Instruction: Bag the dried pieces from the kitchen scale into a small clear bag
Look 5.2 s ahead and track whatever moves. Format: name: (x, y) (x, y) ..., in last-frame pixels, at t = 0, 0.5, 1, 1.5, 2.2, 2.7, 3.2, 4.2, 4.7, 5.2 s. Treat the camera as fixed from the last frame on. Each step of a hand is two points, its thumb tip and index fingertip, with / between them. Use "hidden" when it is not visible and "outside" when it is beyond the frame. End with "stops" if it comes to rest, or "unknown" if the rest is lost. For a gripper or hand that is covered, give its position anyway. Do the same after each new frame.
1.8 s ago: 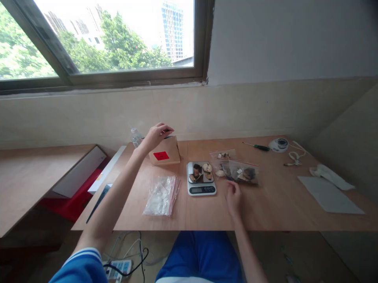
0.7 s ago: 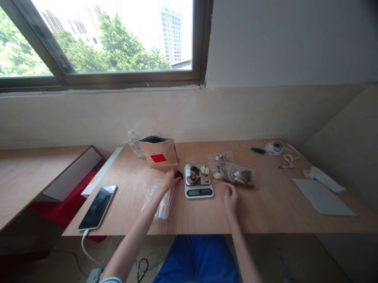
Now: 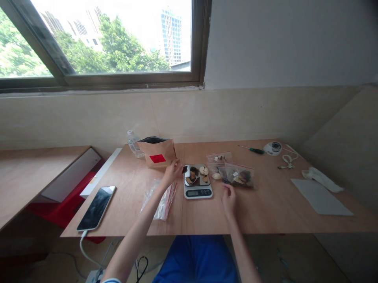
small clear zip bag: hidden hidden hidden hidden hidden hidden (164, 193) (175, 182) (183, 181) (184, 183)
left hand: (181, 166)/(180, 160) (179, 174)/(181, 168) (179, 172)/(179, 171) (185, 173)/(187, 172) (186, 176)/(189, 172) (170, 194)/(167, 191) (162, 197)/(165, 197) (168, 182)/(168, 181) (175, 179)/(175, 179) (176, 181)/(177, 182)
right hand: (226, 189)/(222, 185) (225, 189)/(222, 186) (225, 189)/(221, 186) (225, 189)/(221, 186) (225, 189)/(221, 186) (226, 189)/(222, 187) (226, 189)/(222, 187) (200, 178)/(208, 174) (200, 180)/(202, 179) (196, 175)/(195, 173)

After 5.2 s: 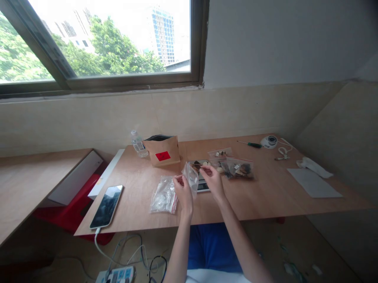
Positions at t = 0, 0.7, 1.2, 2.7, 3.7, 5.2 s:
bunch of brown and dark dried pieces: (196, 167) (196, 167) (197, 169) (186, 185) (191, 186) (193, 189)
bunch of pale dried slices: (206, 164) (206, 164) (206, 164) (206, 164) (206, 165) (187, 177)
right hand: (201, 170)/(200, 168) (194, 174)/(189, 171) (194, 177)/(193, 173) unknown

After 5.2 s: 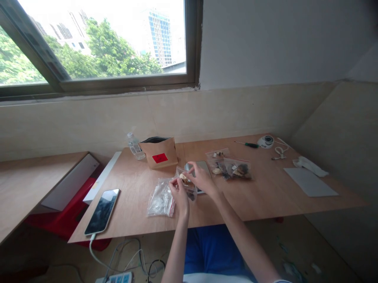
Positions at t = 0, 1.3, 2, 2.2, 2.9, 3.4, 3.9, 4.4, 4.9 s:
small clear zip bag: (187, 184) (200, 190) (202, 190) (202, 191) (203, 190) (203, 191) stops
bunch of brown and dark dried pieces: (190, 191) (205, 192) (207, 193) (207, 194) (209, 192) (209, 193) (208, 195) (206, 197) (206, 199)
bunch of pale dried slices: (184, 178) (193, 188) (195, 188) (196, 189) (197, 189) (198, 189) (197, 191) stops
left hand: (178, 179)/(178, 180) (187, 183)/(188, 184) (187, 184)/(187, 183) (187, 184)/(188, 183) (188, 184)/(189, 184) (190, 185)/(190, 184) (190, 186)/(190, 186) (194, 186)/(196, 186) (193, 187)/(194, 187)
right hand: (185, 172)/(187, 163) (216, 179)/(213, 181) (218, 181)/(216, 181) (218, 181)/(216, 181) (219, 181)/(217, 180) (216, 182)/(214, 181) (217, 182)/(215, 182) (201, 186)/(199, 187) (198, 185)/(197, 188)

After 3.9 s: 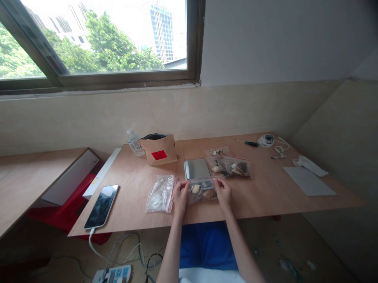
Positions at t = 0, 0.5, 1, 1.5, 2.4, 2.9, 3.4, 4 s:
small clear zip bag: (201, 190) (200, 191) (200, 191) (201, 191) (202, 190) (207, 190) (223, 185) (233, 175)
bunch of brown and dark dried pieces: (207, 193) (204, 195) (205, 197) (204, 195) (207, 192) (214, 190) (229, 188) hidden
bunch of pale dried slices: (196, 189) (197, 190) (197, 191) (195, 191) (195, 192) (202, 191) (215, 187) (226, 176)
left hand: (189, 184)/(189, 183) (193, 184)/(194, 183) (192, 184)/(193, 185) (193, 185)/(195, 185) (192, 186)/(193, 186) (197, 187)/(199, 189) (189, 186)/(191, 190) (163, 164)/(165, 172)
right hand: (216, 180)/(214, 180) (199, 184)/(198, 184) (197, 182)/(196, 186) (199, 183)/(198, 186) (209, 183)/(205, 184) (218, 181)/(214, 183) (234, 176)/(230, 178) (231, 174)/(238, 166)

